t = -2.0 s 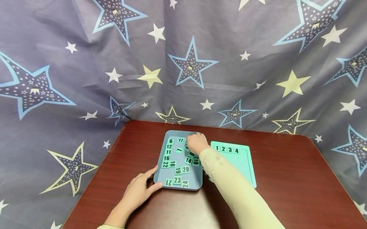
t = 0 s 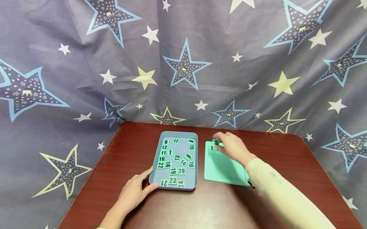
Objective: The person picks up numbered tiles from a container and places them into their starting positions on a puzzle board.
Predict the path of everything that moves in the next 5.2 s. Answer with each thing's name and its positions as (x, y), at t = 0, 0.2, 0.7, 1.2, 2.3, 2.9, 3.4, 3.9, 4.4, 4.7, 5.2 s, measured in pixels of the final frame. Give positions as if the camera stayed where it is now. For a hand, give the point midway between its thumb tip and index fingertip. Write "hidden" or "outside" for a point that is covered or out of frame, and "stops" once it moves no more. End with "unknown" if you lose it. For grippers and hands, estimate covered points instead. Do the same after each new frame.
green number 5 tile: (216, 142) (235, 149) (240, 154) stops
green number 6 tile: (166, 142) (166, 142) (166, 142) (166, 142) (166, 142) (166, 142) (166, 142) (164, 143) (167, 143) (176, 145) (192, 148)
right hand: (209, 142) (228, 146) (234, 151) (236, 152) (233, 149) (206, 143) (172, 139) (162, 142) (163, 144) (169, 146) (169, 141)

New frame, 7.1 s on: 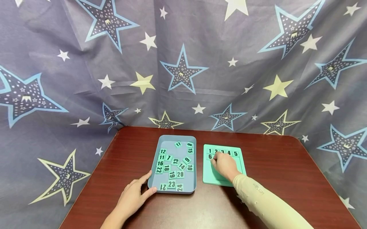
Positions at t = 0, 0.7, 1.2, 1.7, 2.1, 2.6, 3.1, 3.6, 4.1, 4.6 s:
green number 7 tile: (169, 158) (169, 158) (169, 158) (169, 158) (169, 158) (169, 158) (169, 158) (168, 158) (168, 158) (179, 153)
right hand: (208, 160) (208, 160) (200, 152) (185, 154) (182, 155) (179, 157) (169, 155) (164, 158) (165, 158) (175, 151)

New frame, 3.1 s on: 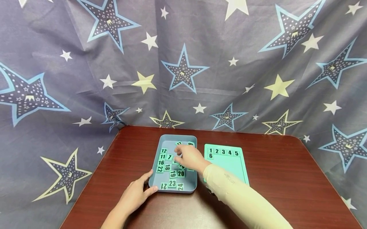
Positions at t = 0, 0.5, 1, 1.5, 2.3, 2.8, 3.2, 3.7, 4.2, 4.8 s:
green number 7 tile: (170, 157) (169, 158) (169, 157) (180, 153) (219, 158) stops
right hand: (170, 155) (165, 157) (166, 158) (176, 150) (215, 156) (216, 155) (216, 156) (215, 155) (216, 157) (215, 159)

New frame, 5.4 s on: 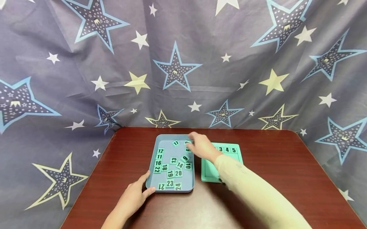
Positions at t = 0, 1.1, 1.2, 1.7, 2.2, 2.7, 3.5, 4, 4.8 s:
green number 8 tile: (188, 143) hidden hidden (175, 150) (214, 149) (223, 156) (221, 154) stops
right hand: (183, 140) (170, 152) (172, 152) (171, 148) (206, 146) (218, 153) (218, 153) (218, 153) (206, 153)

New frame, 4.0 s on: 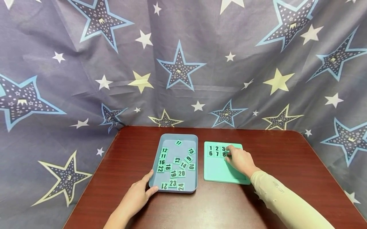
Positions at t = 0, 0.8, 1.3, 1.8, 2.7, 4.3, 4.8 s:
green number 9 tile: (189, 158) (189, 158) (189, 158) (187, 159) (196, 148) (231, 154) (231, 154)
right hand: (221, 153) (209, 153) (183, 155) (184, 154) (190, 147) (229, 155) (227, 155)

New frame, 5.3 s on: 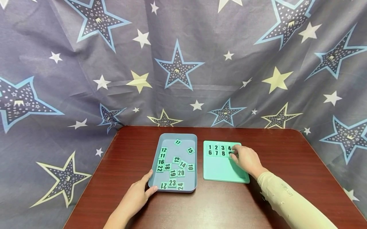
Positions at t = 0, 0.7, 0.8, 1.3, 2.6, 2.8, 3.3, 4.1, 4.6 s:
green number 10 tile: (190, 167) (190, 167) (190, 167) hidden (185, 165) (193, 157) (242, 155) (237, 154) (237, 154)
right hand: (226, 151) (190, 154) (185, 157) (180, 164) (180, 165) (187, 157) (235, 152) (232, 151) (228, 152)

